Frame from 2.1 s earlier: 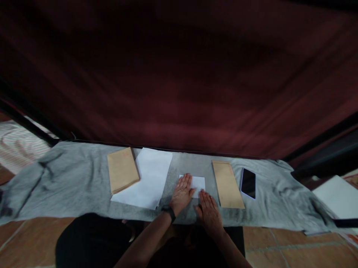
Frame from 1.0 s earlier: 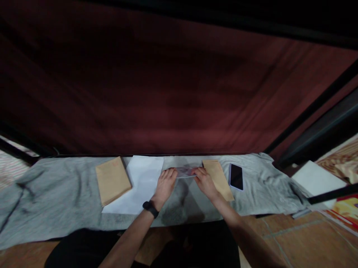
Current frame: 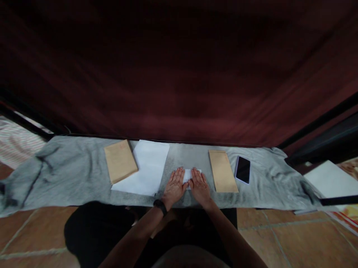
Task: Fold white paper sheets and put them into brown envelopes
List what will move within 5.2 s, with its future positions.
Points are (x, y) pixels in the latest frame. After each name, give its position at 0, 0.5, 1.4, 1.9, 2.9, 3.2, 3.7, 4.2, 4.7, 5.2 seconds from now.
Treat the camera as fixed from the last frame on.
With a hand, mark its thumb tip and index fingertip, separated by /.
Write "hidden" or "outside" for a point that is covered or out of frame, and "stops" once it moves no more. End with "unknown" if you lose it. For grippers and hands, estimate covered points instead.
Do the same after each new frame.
folded white paper: (189, 179) (188, 180) (188, 179) (189, 179) (189, 178) (189, 179) (192, 179) (188, 179) (189, 179) (188, 171)
left hand: (186, 183)/(185, 172) (185, 186)/(182, 173) (184, 189)/(183, 176) (182, 196)/(183, 183) (188, 184)/(189, 173) (190, 185)/(189, 173) (190, 186)/(188, 173) (183, 184)/(181, 172) (182, 182)/(180, 170) (177, 178)/(182, 176)
right hand: (191, 181)/(191, 171) (195, 183)/(196, 173) (196, 187)/(198, 175) (193, 194)/(195, 181) (191, 181)/(190, 172) (193, 182)/(193, 172) (197, 180)/(198, 170) (196, 181)/(196, 172) (199, 171)/(194, 169) (202, 178)/(195, 176)

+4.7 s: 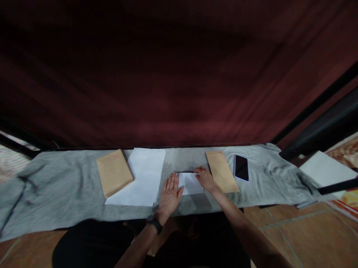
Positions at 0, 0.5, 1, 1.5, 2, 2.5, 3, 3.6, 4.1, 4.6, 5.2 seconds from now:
folded white paper: (189, 183) (186, 175) (187, 183) (188, 184) (188, 185) (187, 185) (187, 184) (187, 184) (188, 185) (189, 184) (191, 185)
left hand: (181, 188)/(178, 175) (176, 183)/(180, 181) (180, 191)/(185, 181) (183, 188)/(179, 176) (183, 188)/(179, 177) (178, 193)/(176, 180) (183, 200)/(185, 186) (184, 201)/(180, 187) (184, 198)/(182, 186) (186, 191)/(183, 178) (190, 193)/(185, 179)
right hand: (197, 174)/(193, 173) (201, 180)/(194, 179) (194, 187)/(189, 179) (195, 186)/(197, 175) (193, 190)/(193, 178) (193, 194)/(197, 181) (190, 190)/(190, 179) (194, 189)/(196, 178) (191, 190)/(191, 178) (196, 190)/(196, 178) (200, 188)/(202, 177)

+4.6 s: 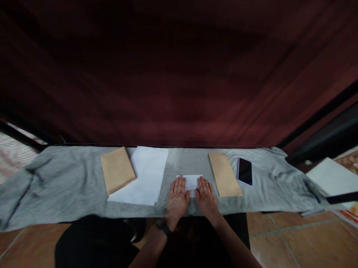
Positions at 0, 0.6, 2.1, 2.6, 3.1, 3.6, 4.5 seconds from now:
left hand: (187, 192)/(185, 179) (192, 194)/(187, 180) (176, 202)/(186, 190) (192, 192)/(188, 179) (187, 192)/(185, 179) (187, 197)/(187, 185) (185, 201)/(182, 186)

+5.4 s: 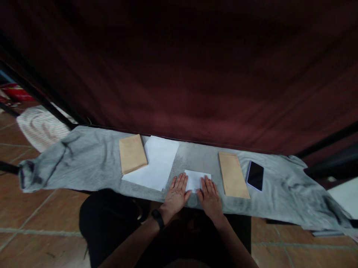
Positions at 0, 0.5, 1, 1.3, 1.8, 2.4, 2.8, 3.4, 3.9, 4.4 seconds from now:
left hand: (190, 191)/(188, 178) (190, 191)/(188, 178) (168, 184)/(162, 175) (159, 180)/(160, 177) (162, 185)/(162, 177) (153, 178)/(152, 179) (155, 176)/(151, 183) (156, 174)/(155, 178) (195, 190)/(196, 179) (189, 189)/(191, 176)
right hand: (198, 191)/(201, 179) (198, 194)/(202, 180) (198, 193)/(203, 180) (198, 193)/(202, 180) (198, 193)/(202, 180) (198, 193)/(202, 180) (198, 192)/(202, 179) (198, 192)/(202, 180) (200, 192)/(201, 180) (195, 183)/(194, 174)

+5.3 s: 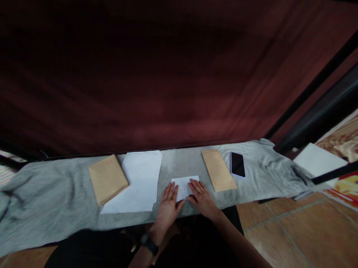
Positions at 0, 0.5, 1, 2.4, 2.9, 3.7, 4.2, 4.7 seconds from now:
left hand: (182, 199)/(178, 186) (175, 200)/(178, 194) (171, 203)/(179, 196) (170, 192)/(166, 196) (167, 198)/(166, 196) (182, 203)/(176, 189) (183, 192)/(185, 180) (185, 190)/(182, 178)
right hand: (190, 197)/(188, 184) (190, 200)/(188, 188) (193, 198)/(188, 194) (201, 177)/(198, 167) (182, 202)/(179, 191) (199, 202)/(199, 189) (186, 192)/(185, 181) (197, 183)/(197, 173)

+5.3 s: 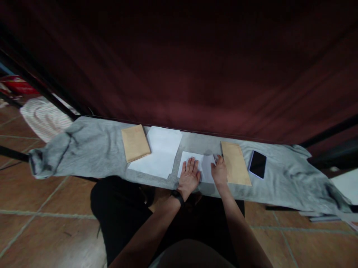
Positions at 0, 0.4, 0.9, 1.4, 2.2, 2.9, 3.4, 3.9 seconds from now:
left hand: (199, 173)/(198, 161) (199, 172)/(196, 162) (195, 169)/(196, 161) (200, 165)/(197, 156) (191, 163)/(188, 154) (197, 172)/(197, 161) (194, 182)/(200, 170) (190, 182)/(191, 169)
right hand: (215, 164)/(217, 156) (214, 162)/(215, 154) (199, 169)/(198, 161) (201, 169)/(200, 160) (201, 171)/(202, 161) (204, 177)/(208, 167) (201, 181)/(200, 170) (206, 184)/(209, 172)

